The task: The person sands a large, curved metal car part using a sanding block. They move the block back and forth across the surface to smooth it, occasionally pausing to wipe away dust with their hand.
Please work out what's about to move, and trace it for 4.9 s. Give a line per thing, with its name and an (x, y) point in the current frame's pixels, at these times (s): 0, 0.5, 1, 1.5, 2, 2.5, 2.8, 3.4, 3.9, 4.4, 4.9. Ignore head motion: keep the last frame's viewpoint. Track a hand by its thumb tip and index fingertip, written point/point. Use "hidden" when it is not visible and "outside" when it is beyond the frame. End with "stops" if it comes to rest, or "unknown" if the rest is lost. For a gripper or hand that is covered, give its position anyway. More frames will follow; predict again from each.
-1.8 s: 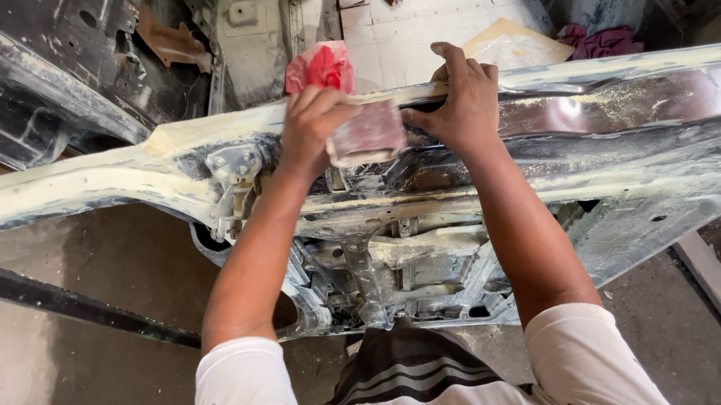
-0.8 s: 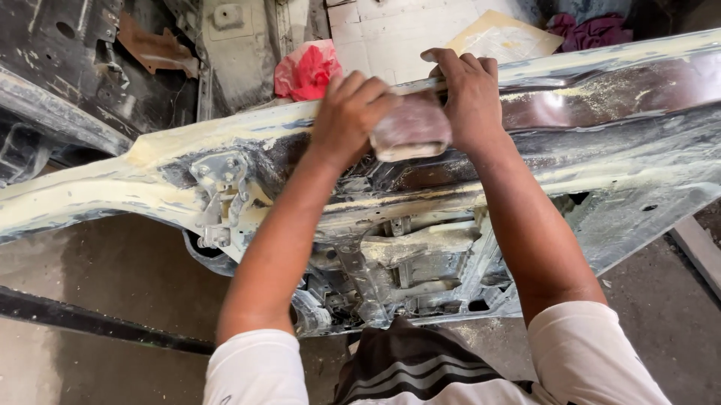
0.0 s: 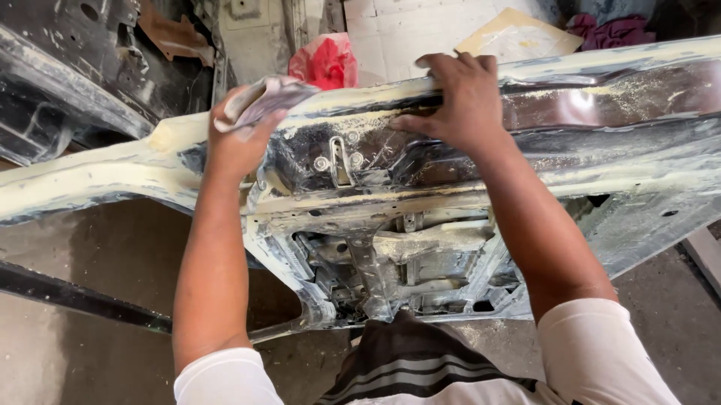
sanding block wrapped in reddish sandpaper: (263, 104) (366, 90) (342, 101) (379, 97) (354, 94) (324, 99) (335, 97) (385, 92) (367, 87) (302, 78) (304, 83)
left hand: (284, 109)/(276, 94) (364, 88)/(347, 90) (362, 95)/(343, 98) (387, 93)/(360, 94) (365, 87)/(346, 98) (344, 85)/(328, 95) (357, 92)/(335, 100) (391, 89)/(365, 93) (364, 85)/(345, 94) (308, 74)/(298, 82) (315, 95)/(308, 84)
right hand: (396, 130)/(425, 61) (374, 122)/(401, 71) (376, 124)/(402, 73) (378, 122)/(403, 66) (379, 118)/(403, 58) stops

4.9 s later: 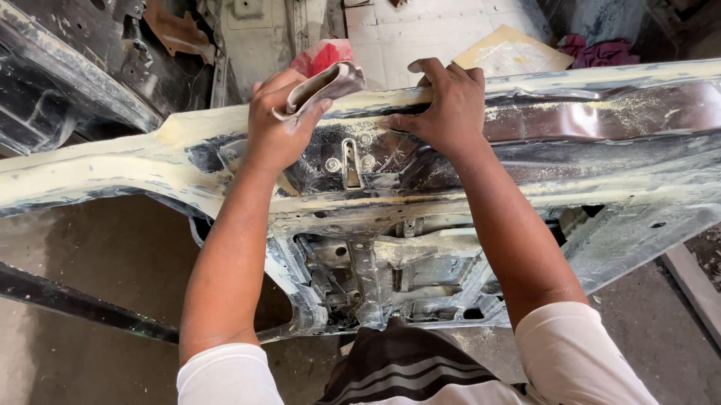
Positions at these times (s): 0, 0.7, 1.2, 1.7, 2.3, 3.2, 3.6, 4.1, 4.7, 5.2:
sanding block wrapped in reddish sandpaper: (319, 90) (391, 84) (349, 103) (344, 128) (335, 133) (406, 132) (394, 131) (299, 95) (305, 87) (278, 111)
left hand: (329, 103)/(323, 92) (387, 100)/(370, 91) (345, 90)/(340, 99) (360, 131)/(347, 108) (344, 124)/(333, 109) (397, 105)/(396, 100) (382, 107)/(386, 105) (314, 110)/(307, 89) (284, 127)/(258, 87) (292, 149)/(233, 56)
right hand: (384, 129)/(414, 70) (383, 133)/(417, 73) (385, 129)/(416, 68) (386, 129)/(416, 73) (387, 129)/(412, 75) (401, 123)/(419, 65) (400, 122)/(418, 68) (332, 102)/(334, 80) (316, 97)/(323, 87) (300, 101)/(307, 96)

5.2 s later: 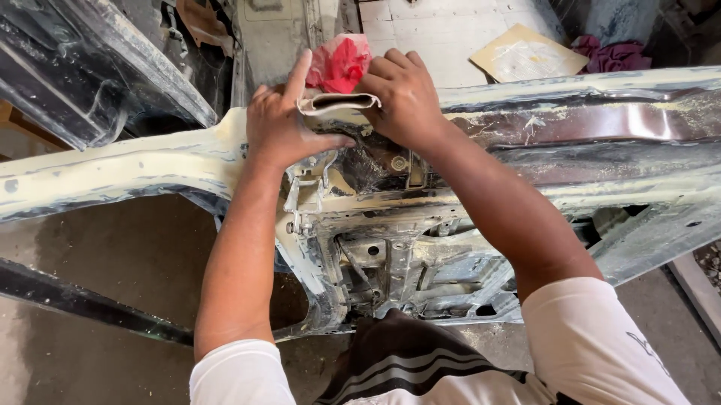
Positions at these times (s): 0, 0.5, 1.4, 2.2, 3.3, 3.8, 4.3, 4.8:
sanding block wrapped in reddish sandpaper: (339, 108) (338, 112) (353, 92) (415, 80) (408, 86) (427, 87) (439, 83) (434, 74)
left hand: (352, 148)/(301, 49) (353, 141)/(290, 40) (351, 139)/(280, 42) (354, 139)/(279, 43) (357, 144)/(275, 42) (353, 148)/(276, 45) (359, 145)/(281, 47) (357, 146)/(285, 46)
right hand: (362, 99)/(372, 94) (363, 91)/(369, 90) (358, 101)/(375, 89) (416, 103)/(427, 83) (409, 100)/(419, 83) (422, 101)/(433, 86) (446, 100)/(456, 88) (430, 100)/(436, 81)

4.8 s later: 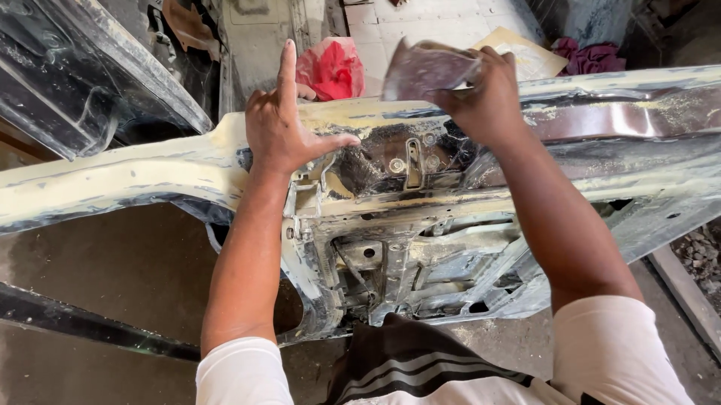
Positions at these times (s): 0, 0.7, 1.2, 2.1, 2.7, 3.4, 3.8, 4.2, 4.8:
sanding block wrapped in reddish sandpaper: (430, 72) (344, 103) (355, 99) (337, 155) (301, 85) (327, 92) (337, 98) (344, 99) (342, 94)
left hand: (357, 145)/(284, 46) (361, 148)/(281, 47) (358, 147)/(287, 48) (339, 152)/(342, 144) (311, 88)/(305, 80) (340, 93)/(333, 78) (351, 99)/(344, 83) (362, 99)/(354, 83) (360, 94)/(352, 78)
right hand: (427, 98)/(432, 79) (358, 108)/(370, 95) (371, 106)/(383, 96) (382, 137)/(391, 109) (374, 144)/(390, 104) (316, 196)/(328, 132) (353, 186)/(373, 120) (443, 166)/(468, 111) (456, 169)/(477, 119)

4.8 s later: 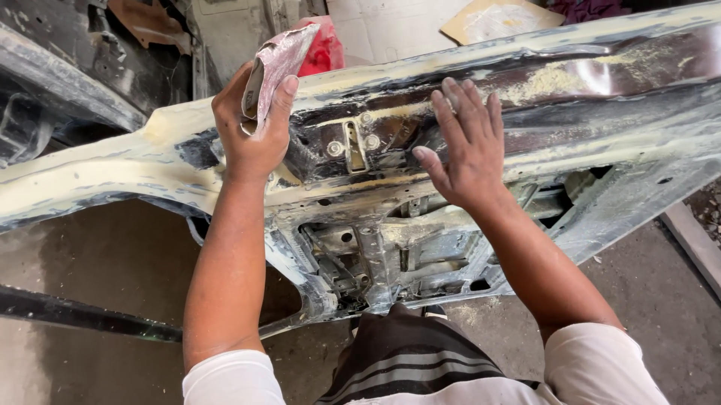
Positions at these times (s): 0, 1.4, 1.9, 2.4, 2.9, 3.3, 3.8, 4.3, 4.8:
sanding block wrapped in reddish sandpaper: (276, 77) (387, 56) (419, 34) (426, 55) (448, 54) (484, 59) (572, 47) (619, 28) (665, 26)
left hand: (292, 75)/(285, 59) (398, 60)/(388, 58) (429, 33)/(420, 17) (443, 56)/(428, 41) (464, 56)/(452, 33) (500, 60)/(487, 42) (587, 49)/(575, 34) (637, 31)/(619, 16) (684, 27)/(670, 7)
right hand: (419, 146)/(439, 90) (473, 132)/(488, 76) (515, 121)/(554, 61) (501, 107)/(526, 39) (492, 143)/(517, 77) (518, 115)/(546, 61) (661, 93)/(696, 28) (590, 130)/(604, 63) outside

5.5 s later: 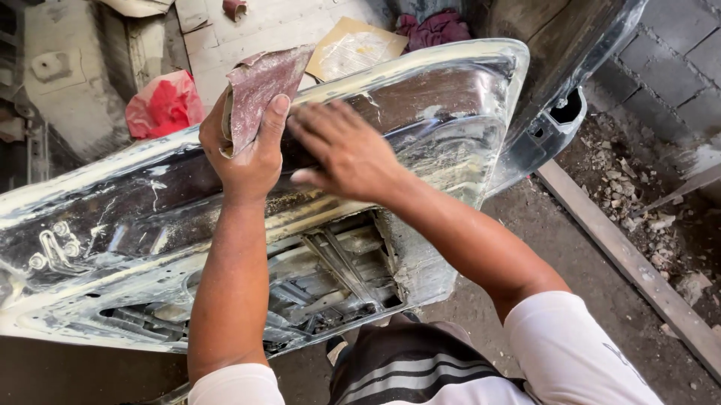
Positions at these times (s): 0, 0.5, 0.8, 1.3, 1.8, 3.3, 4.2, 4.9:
sanding block wrapped in reddish sandpaper: (264, 97) (217, 105) (227, 108) (256, 124) (368, 118) (278, 110) (241, 117) (244, 112)
left hand: (281, 96)/(266, 78) (236, 106)/(223, 93) (242, 111)/(230, 96) (265, 112)/(263, 115) (325, 147)/(299, 111) (272, 165)/(183, 94) (269, 164)/(156, 94) (256, 151)/(121, 93)
right hand: (293, 186)/(293, 119) (422, 85)/(443, 66) (281, 177)/(281, 138) (472, 56)/(495, 34) (382, 125)/(362, 107) (315, 111)/(292, 93) (264, 118)/(254, 106) (266, 110)/(247, 101)

